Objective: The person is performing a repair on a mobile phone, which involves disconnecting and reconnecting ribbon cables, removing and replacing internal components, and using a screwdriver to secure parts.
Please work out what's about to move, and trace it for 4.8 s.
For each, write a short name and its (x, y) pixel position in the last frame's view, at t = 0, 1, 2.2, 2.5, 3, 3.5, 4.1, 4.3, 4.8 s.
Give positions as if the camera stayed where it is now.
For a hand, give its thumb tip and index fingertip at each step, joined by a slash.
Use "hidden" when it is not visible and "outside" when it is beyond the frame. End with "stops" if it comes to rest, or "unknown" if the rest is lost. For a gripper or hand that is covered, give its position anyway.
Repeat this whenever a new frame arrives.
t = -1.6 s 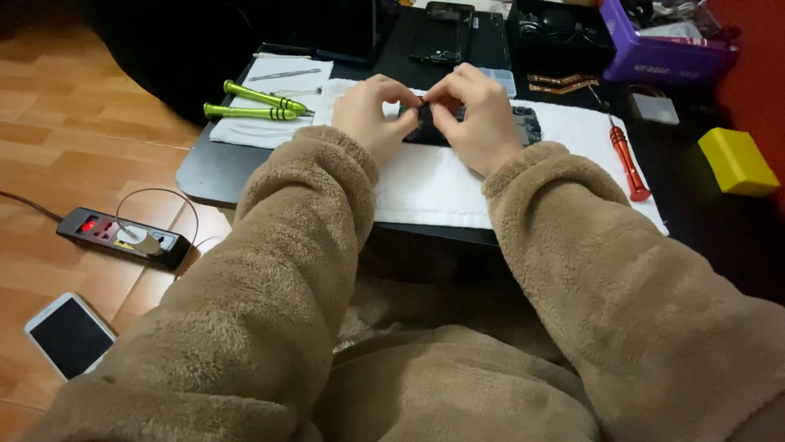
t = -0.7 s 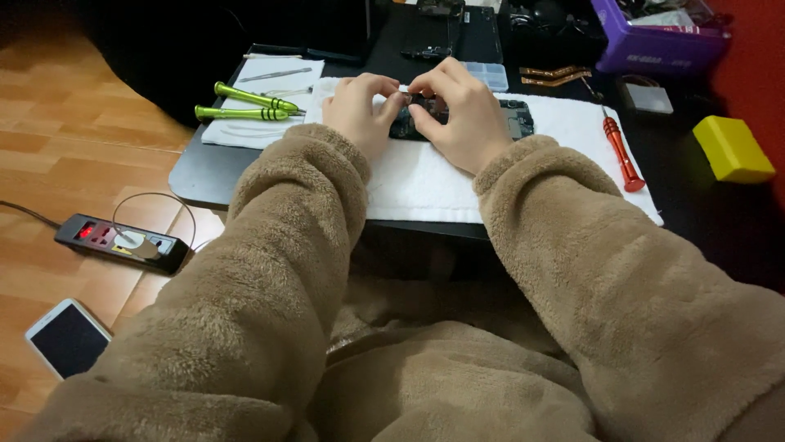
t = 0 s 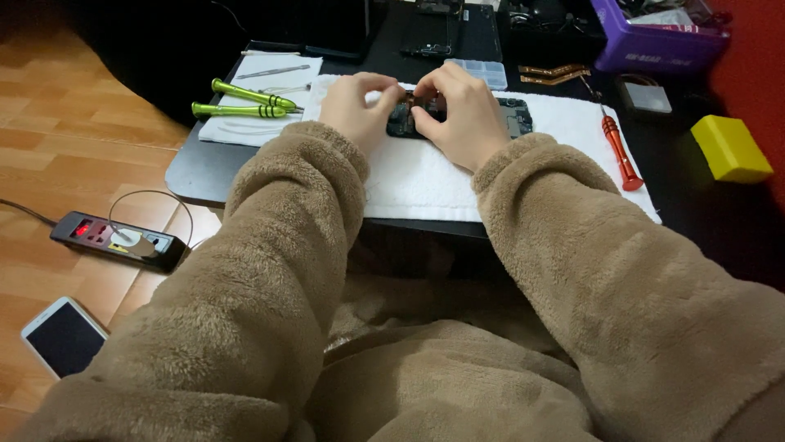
small phone component with ribbon connector: (408, 95) (401, 109) (407, 111) stops
left hand: (397, 87)/(406, 95) (387, 105)/(403, 106) (379, 106)/(405, 114) (398, 108)/(409, 110) (394, 111)/(405, 115) (397, 107)/(406, 113) (378, 103)/(403, 117) (376, 101)/(403, 115) (380, 102)/(401, 122)
right hand: (415, 106)/(417, 99) (414, 108)/(404, 107) (415, 109)/(418, 118) (416, 108)/(408, 105) (427, 104)/(417, 110) (421, 110)/(413, 115) (442, 105)/(409, 110) (437, 105)/(413, 117) (438, 107)/(411, 117)

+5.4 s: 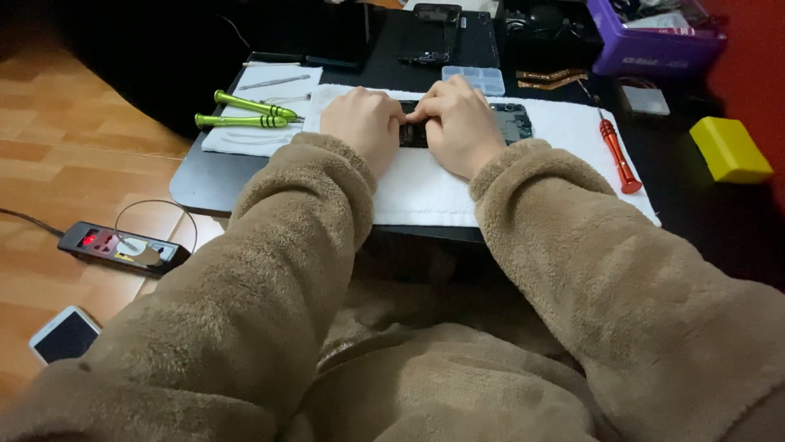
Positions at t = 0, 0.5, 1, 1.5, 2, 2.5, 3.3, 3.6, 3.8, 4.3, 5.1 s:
red precision screwdriver: (617, 153) (617, 153) (621, 166) (549, 100) (584, 106) (583, 108) (581, 111) (578, 113) (579, 112) (579, 112) (660, 327)
left hand: (385, 111)/(399, 127) (396, 123)/(404, 117) (397, 124)/(412, 122) (428, 85)/(439, 99) (454, 91)/(453, 90) (450, 82)/(455, 75) (448, 98)/(449, 103) (453, 100)/(449, 91) (454, 101)/(449, 88) (452, 98)/(449, 90) (452, 67)/(458, 71)
right hand: (432, 113)/(410, 124) (451, 112)/(431, 101) (608, 132)/(600, 99) (561, 110)/(552, 63) (576, 63)/(561, 81) (565, 67)/(540, 90) (558, 71)/(530, 100) (555, 73)/(529, 101) (556, 75)/(529, 102) (554, 75)/(528, 102) (634, 340)/(697, 368)

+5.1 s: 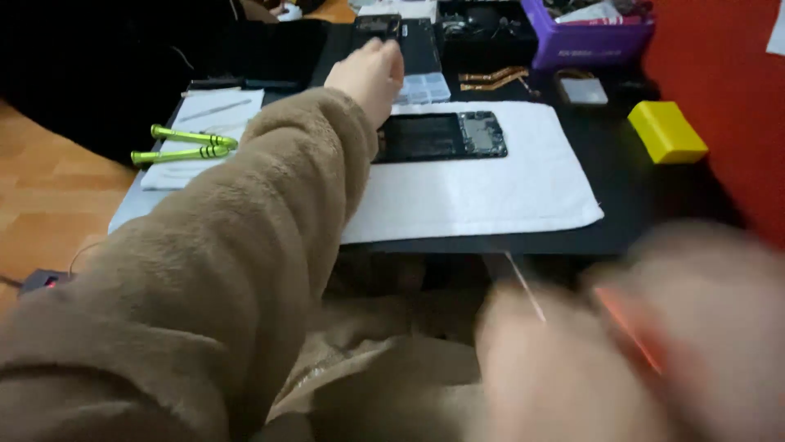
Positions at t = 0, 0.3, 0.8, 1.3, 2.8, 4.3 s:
red precision screwdriver: (607, 313) hidden hidden hidden (425, 81) (413, 60)
left hand: (392, 78)/(398, 82) (389, 77)/(386, 79) (372, 108)/(373, 103) (369, 111)/(371, 104) (372, 129)/(382, 80) (358, 119)/(365, 75)

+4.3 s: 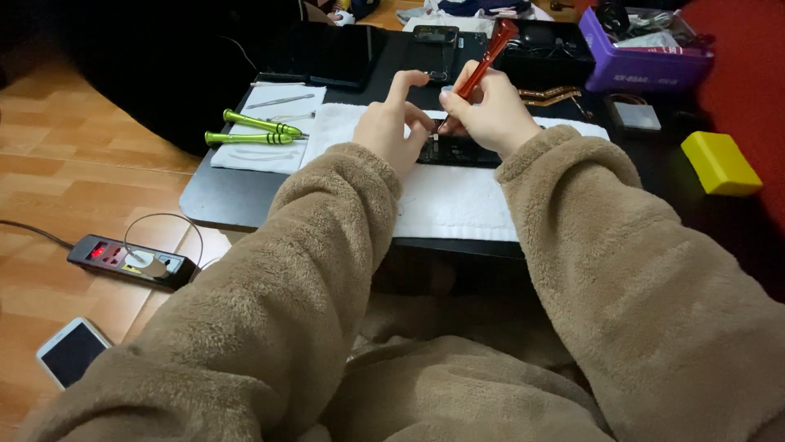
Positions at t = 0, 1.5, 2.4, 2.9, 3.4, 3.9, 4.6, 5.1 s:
red precision screwdriver: (476, 76) (461, 71) (461, 66) (448, 66) (456, 72) (451, 67) stops
left hand: (413, 127)/(426, 86) (401, 135)/(414, 111) (445, 123)/(445, 114) (443, 125)/(439, 122) (442, 127)/(437, 100) (439, 127)/(438, 99) (439, 125)/(434, 88) (436, 124)/(436, 82)
right hand: (442, 93)/(453, 98) (429, 104)/(447, 107) (415, 92)/(456, 120) (439, 85)/(433, 85) (427, 90)/(453, 100) (440, 83)/(449, 91) (454, 81)/(450, 81) (453, 84)/(449, 82)

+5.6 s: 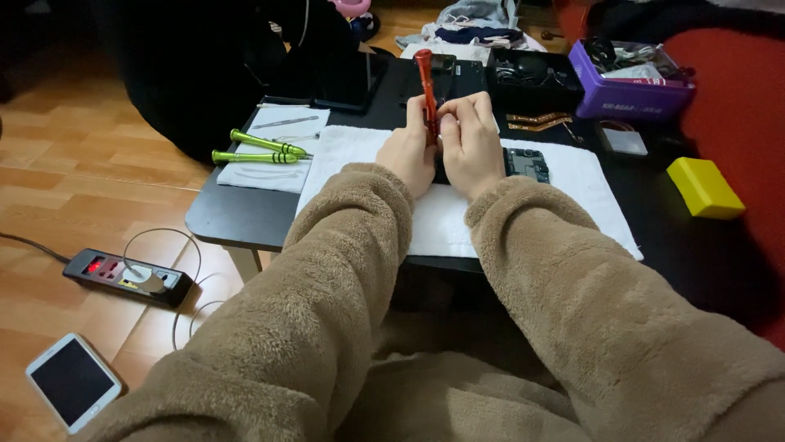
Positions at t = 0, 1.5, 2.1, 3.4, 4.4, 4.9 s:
red precision screwdriver: (429, 97) (456, 91) (458, 88) (454, 90) (453, 93) (446, 91)
left hand: (430, 148)/(432, 104) (438, 147)/(440, 118) (437, 147)/(439, 113) (437, 146)/(443, 99) (437, 151)/(435, 88) (436, 149)/(438, 88)
right hand: (449, 113)/(443, 114) (444, 114)/(462, 123) (451, 111)/(451, 114) (446, 114)/(452, 110) (443, 112)/(447, 113) (443, 114)/(443, 112)

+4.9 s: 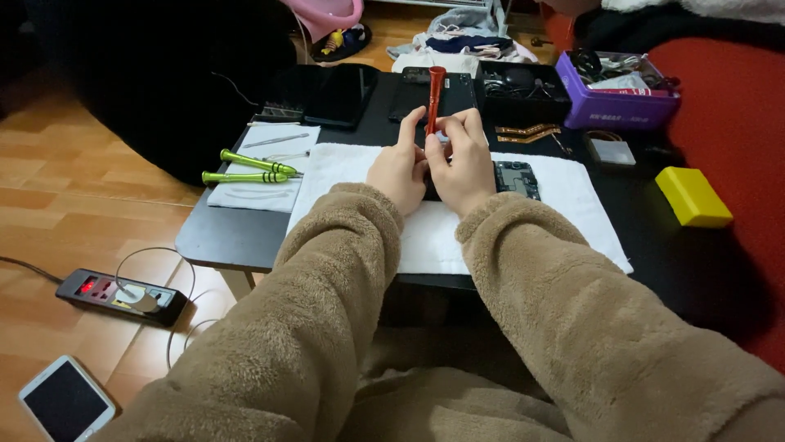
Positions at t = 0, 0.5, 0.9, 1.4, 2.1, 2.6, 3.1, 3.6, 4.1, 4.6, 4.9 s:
red precision screwdriver: (433, 110) (439, 110) (436, 111) (441, 109) (435, 112) (433, 115) (447, 110) (537, 108) (537, 117) stops
left hand: (426, 166)/(425, 108) (431, 169)/(420, 106) (424, 167)/(418, 108) (426, 167)/(423, 107) (424, 169)/(420, 108) (427, 164)/(419, 100) (426, 162)/(413, 96) (394, 159)/(425, 161) (417, 168)/(430, 167) (441, 152)/(447, 144) (458, 148)/(456, 143)
right hand: (431, 134)/(431, 131) (429, 134)/(440, 133) (424, 136)/(438, 138) (435, 130)/(434, 132) (423, 135)/(439, 134) (457, 123)/(444, 127) (432, 129)/(436, 133) (508, 104)/(512, 103) (515, 106)/(517, 106) (510, 108)/(512, 111) (507, 110)/(508, 110)

